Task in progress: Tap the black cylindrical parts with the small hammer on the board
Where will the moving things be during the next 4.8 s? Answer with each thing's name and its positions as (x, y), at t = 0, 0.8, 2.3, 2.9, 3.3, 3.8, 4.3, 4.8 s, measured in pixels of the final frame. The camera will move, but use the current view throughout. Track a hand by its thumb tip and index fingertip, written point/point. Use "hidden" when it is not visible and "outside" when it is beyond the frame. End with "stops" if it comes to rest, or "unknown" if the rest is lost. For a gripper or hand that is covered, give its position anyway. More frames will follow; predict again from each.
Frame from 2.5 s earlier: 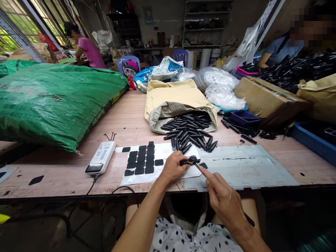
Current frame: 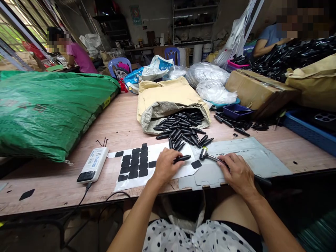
small hammer with black handle: (230, 166) (210, 178) (228, 161) (228, 161) (228, 160) (212, 173) (214, 174) (231, 160)
black cylindrical part: (171, 143) (171, 143) (171, 143) (167, 146) (182, 160) stops
left hand: (181, 160)/(180, 156) (184, 165)/(184, 161) (185, 180)/(185, 174) (170, 150)/(169, 149) (183, 164)/(182, 159) stops
right hand: (220, 162)/(218, 159) (204, 174)/(194, 161) (217, 157)/(214, 153) (217, 158)/(214, 153) (216, 157)/(213, 153) (204, 168)/(197, 157) (206, 169)/(196, 158) (218, 157)/(213, 154)

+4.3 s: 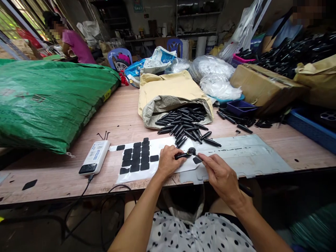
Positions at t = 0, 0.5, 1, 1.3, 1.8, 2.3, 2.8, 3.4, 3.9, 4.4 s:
small hammer with black handle: (216, 169) (233, 156) (233, 157) (233, 157) (233, 157) (234, 158) (233, 157) (213, 168) (213, 169) (230, 158)
black cylindrical part: (182, 155) (183, 157) (198, 193) hidden hidden hidden hidden hidden hidden hidden
black cylindrical part: (182, 142) (182, 142) (182, 142) (182, 142) (181, 145) (184, 152) (185, 156) stops
left hand: (185, 159)/(185, 154) (185, 160)/(185, 156) (196, 195)/(197, 188) (195, 176)/(193, 174) (182, 148)/(180, 145) (184, 155)/(183, 151) (186, 160)/(184, 155) (185, 159)/(182, 155) (185, 159)/(182, 155) (183, 161)/(182, 157)
right hand: (208, 164)/(199, 153) (221, 153)/(215, 150) (220, 154)/(215, 149) (219, 153)/(215, 149) (220, 153)/(216, 149) (218, 154)/(216, 149) (218, 153)/(216, 150) (202, 162)/(194, 152) (204, 163)/(195, 153) (216, 154)/(211, 149)

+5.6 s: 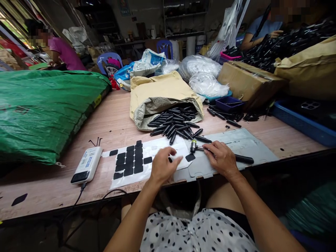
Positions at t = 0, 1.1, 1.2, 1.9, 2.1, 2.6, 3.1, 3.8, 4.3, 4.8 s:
small hammer with black handle: (219, 153) (203, 160) (200, 161) (218, 156) (224, 155) (224, 154) (224, 153) (225, 154) (204, 161) (207, 163)
black cylindrical part: (173, 139) (177, 152) (175, 153) (177, 152) (175, 151) hidden hidden hidden hidden hidden
black cylindrical part: hidden hidden hidden hidden hidden (170, 132) (170, 129) (175, 156) stops
left hand: (180, 158)/(177, 156) (177, 156)/(176, 152) (177, 155)/(176, 153) (176, 156)/(175, 152) (175, 154)/(174, 151) (188, 202)/(187, 188) (172, 130)/(168, 129) (177, 159)/(176, 154) stops
right hand: (206, 150)/(203, 146) (192, 155)/(184, 146) (189, 157)/(180, 148) (205, 152)/(200, 145) (210, 151)/(206, 148) (210, 152)/(206, 148) (209, 151)/(206, 147) (209, 151)/(206, 147) (191, 156)/(184, 149) (195, 156)/(188, 150)

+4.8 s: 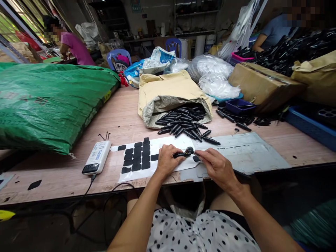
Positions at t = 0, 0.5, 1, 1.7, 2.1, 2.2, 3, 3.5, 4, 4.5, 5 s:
small hammer with black handle: (216, 164) (227, 154) (226, 154) (228, 154) (226, 154) (226, 154) (208, 162) (222, 153) (222, 148) stops
black cylindrical part: (182, 155) (180, 156) (198, 193) hidden hidden hidden hidden hidden hidden hidden hidden
black cylindrical part: (212, 141) (212, 141) (212, 141) (213, 140) (187, 147) (184, 151) (181, 152) (185, 152) (183, 153) hidden hidden
left hand: (185, 158)/(184, 153) (181, 159)/(180, 155) (198, 200)/(199, 192) (214, 140)/(211, 138) (188, 149)/(187, 149) (184, 154)/(183, 151) (184, 155)/(183, 152) (184, 155)/(182, 151) (183, 157)/(182, 152) (196, 203)/(195, 191) (165, 133)/(164, 130)
right hand: (204, 156)/(197, 150) (210, 150)/(207, 146) (210, 150)/(207, 147) (211, 151)/(208, 148) (210, 150)/(207, 146) (210, 150)/(207, 146) (195, 155)/(188, 148) (206, 146)/(201, 139) (207, 146)/(202, 143) stops

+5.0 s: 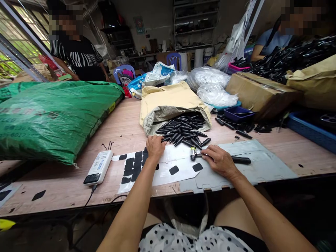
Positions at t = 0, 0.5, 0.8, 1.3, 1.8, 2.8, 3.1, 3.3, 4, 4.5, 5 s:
small hammer with black handle: (220, 157) (219, 157) (219, 156) (207, 168) (220, 160) (223, 159) (223, 159) (222, 159) (222, 159) (210, 167) (211, 170)
black cylindrical part: (164, 139) (181, 160) (180, 160) (179, 160) (181, 160) hidden hidden hidden hidden hidden hidden
black cylindrical part: hidden (188, 144) (188, 144) (188, 144) (188, 144) (188, 144) (189, 143) (187, 148) (182, 161) stops
left hand: (165, 141)/(164, 139) (182, 163)/(181, 158) (183, 164)/(181, 159) (182, 164)/(181, 159) (183, 164)/(181, 160) (190, 168)/(192, 163) (187, 146)/(189, 142) (185, 150)/(186, 146) (182, 165)/(181, 160) stops
right hand: (204, 155)/(201, 153) (204, 155)/(201, 153) (204, 155)/(200, 152) (194, 161)/(187, 156) (205, 155)/(200, 151) (206, 156)/(203, 153) (206, 156)/(203, 153) (206, 156)/(203, 153) (206, 156)/(204, 153) (196, 161)/(187, 154) (197, 164)/(188, 157)

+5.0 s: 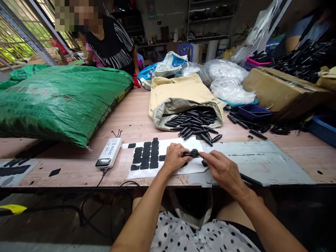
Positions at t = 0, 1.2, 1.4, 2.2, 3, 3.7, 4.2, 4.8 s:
small hammer with black handle: (224, 167) (231, 158) (232, 158) (232, 157) (232, 158) (232, 159) (220, 167) (233, 160)
black cylindrical part: hidden hidden hidden hidden (177, 127) (191, 153) stops
left hand: (192, 157)/(191, 153) (201, 207)/(201, 198) (201, 181)/(200, 175) (175, 131)/(176, 126) (179, 132)/(178, 130) (194, 157)/(191, 153) stops
right hand: (208, 159)/(199, 151) (213, 152)/(211, 148) (213, 152)/(211, 148) (213, 151)/(211, 148) (213, 151)/(211, 148) (215, 152)/(209, 145) (205, 157)/(198, 149) (214, 150)/(211, 146)

